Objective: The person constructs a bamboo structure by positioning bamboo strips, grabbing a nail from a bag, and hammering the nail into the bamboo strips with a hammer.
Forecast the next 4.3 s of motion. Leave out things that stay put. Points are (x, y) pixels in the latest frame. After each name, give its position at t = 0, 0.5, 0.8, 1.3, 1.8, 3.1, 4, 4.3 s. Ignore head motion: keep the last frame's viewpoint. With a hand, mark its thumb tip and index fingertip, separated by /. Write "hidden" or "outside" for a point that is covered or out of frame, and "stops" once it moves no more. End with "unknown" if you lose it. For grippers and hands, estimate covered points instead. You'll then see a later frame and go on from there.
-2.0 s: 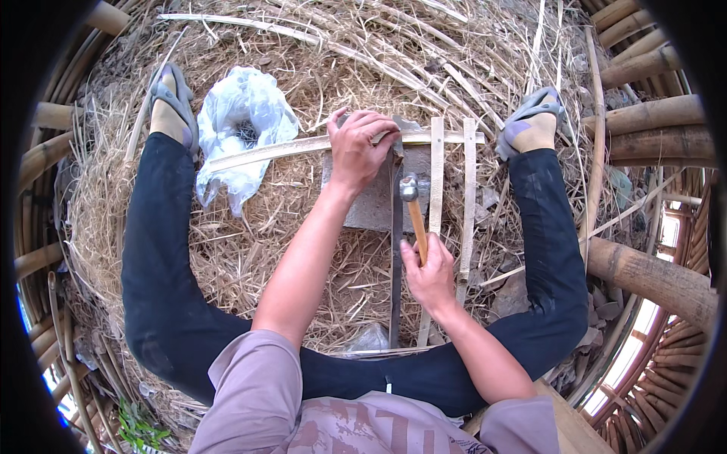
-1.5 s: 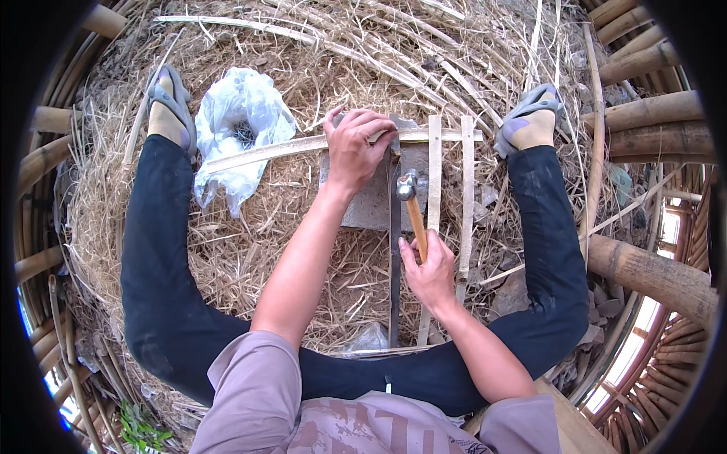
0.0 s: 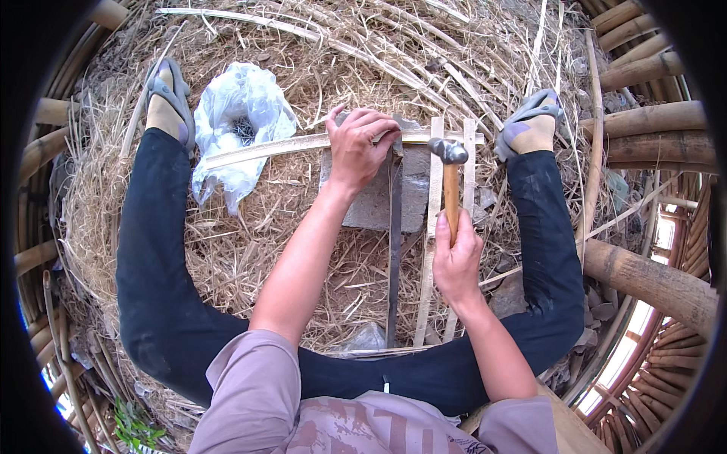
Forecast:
hammer with wooden handle: (451, 191) (451, 188) (436, 167) (440, 158) (433, 165) (434, 186) (452, 179) (435, 175)
right hand: (441, 217)/(442, 223) (444, 213)/(444, 216) (439, 197)/(442, 190) (432, 189)/(438, 190) (429, 195)/(435, 195) (428, 209)/(434, 205) stops

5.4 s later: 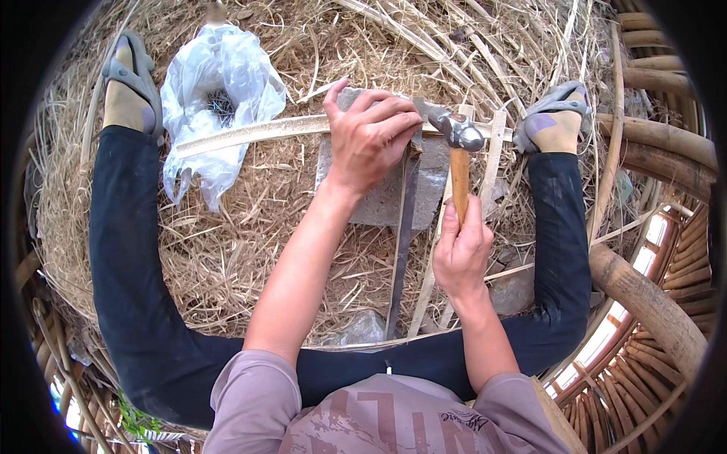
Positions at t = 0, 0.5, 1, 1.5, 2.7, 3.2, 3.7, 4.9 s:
hammer with wooden handle: (460, 175) (459, 173) (457, 176) (475, 183) (447, 178) (452, 177) (579, 202) (462, 169)
left hand: (420, 127)/(418, 121) (419, 125)/(418, 120) (417, 125)/(416, 121) (419, 124)/(419, 121) (416, 124)/(416, 120) (415, 126)/(415, 122) (400, 123)/(402, 100) (422, 161)/(355, 100)
right hand: (449, 206)/(452, 201) (450, 204)/(452, 201) (447, 205)/(448, 201) (451, 206)/(455, 201) (445, 210)/(451, 205) (447, 212)/(454, 208) (558, 210)/(544, 218) (456, 199)/(461, 201)

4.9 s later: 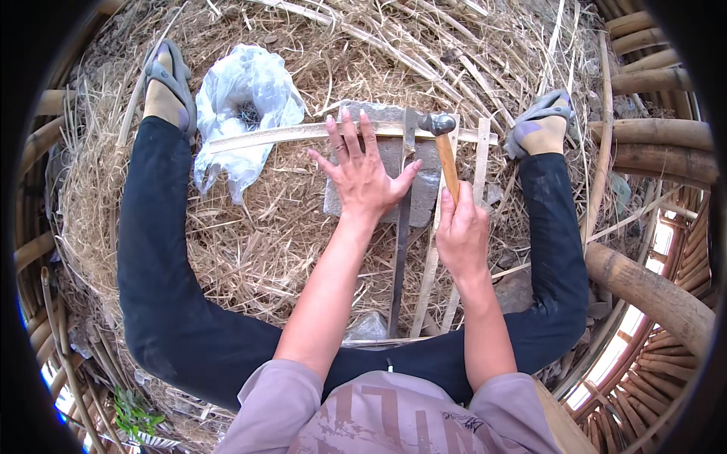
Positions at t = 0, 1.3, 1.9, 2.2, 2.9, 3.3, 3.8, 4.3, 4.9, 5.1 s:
hammer with wooden handle: (448, 166) (442, 170) (442, 165) (440, 167) (446, 166) (464, 179) (454, 172) (460, 176) (439, 167) (475, 176)

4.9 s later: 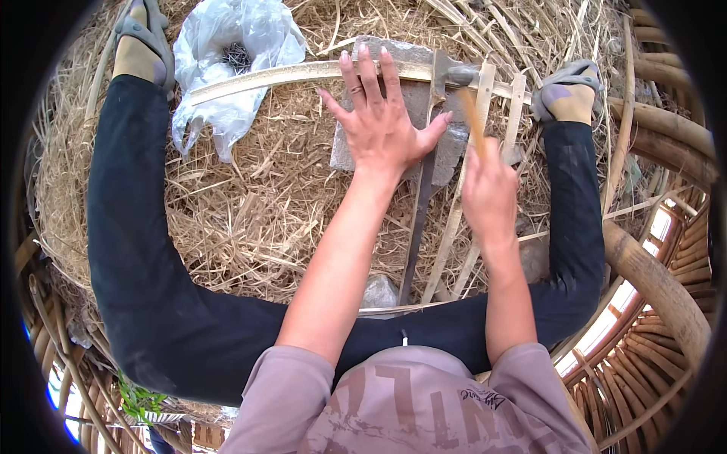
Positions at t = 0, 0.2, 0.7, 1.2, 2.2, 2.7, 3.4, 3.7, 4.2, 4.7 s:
hammer with wooden handle: (474, 123) (517, 138) (582, 151) (565, 147) (542, 136) (529, 169) (564, 157) (624, 171) (568, 150) (515, 150)
frame of nailed bamboo strips: (433, 129) (433, 129) (433, 129) (433, 129) (433, 129) (433, 129) (433, 129) (433, 129) (415, 127) (416, 124)
right hand: (478, 142)/(484, 147) (491, 152)/(495, 157) (565, 165)/(552, 176) (545, 157)/(539, 162) (538, 133)/(524, 148) (528, 170)/(519, 169) (555, 154)/(554, 154) (609, 165)/(603, 171) (561, 145)/(545, 157) (476, 159)/(511, 153)

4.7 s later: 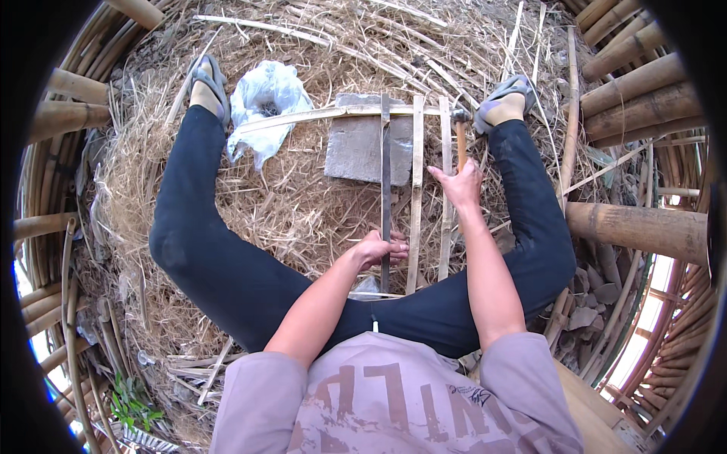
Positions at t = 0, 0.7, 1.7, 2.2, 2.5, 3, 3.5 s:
hammer with wooden handle: (461, 157) (463, 163) (487, 159) (488, 159) (489, 162) (478, 164) (483, 160)
short pale bamboo strip: (216, 370) (216, 370) (216, 370) (216, 370) (214, 367) (182, 357) (182, 357)
left hand: (404, 247)/(402, 238) (405, 249)/(405, 240) (166, 327)/(159, 328) (225, 363)/(231, 372) (222, 358)/(231, 367) (206, 382)/(208, 384) (243, 363)/(237, 368)
right hand: (430, 169)/(462, 162) (437, 161)/(462, 167) (466, 147)/(481, 162) (466, 149)/(480, 166) (469, 150)/(478, 163) (459, 152)/(467, 165) (463, 152)/(472, 161)

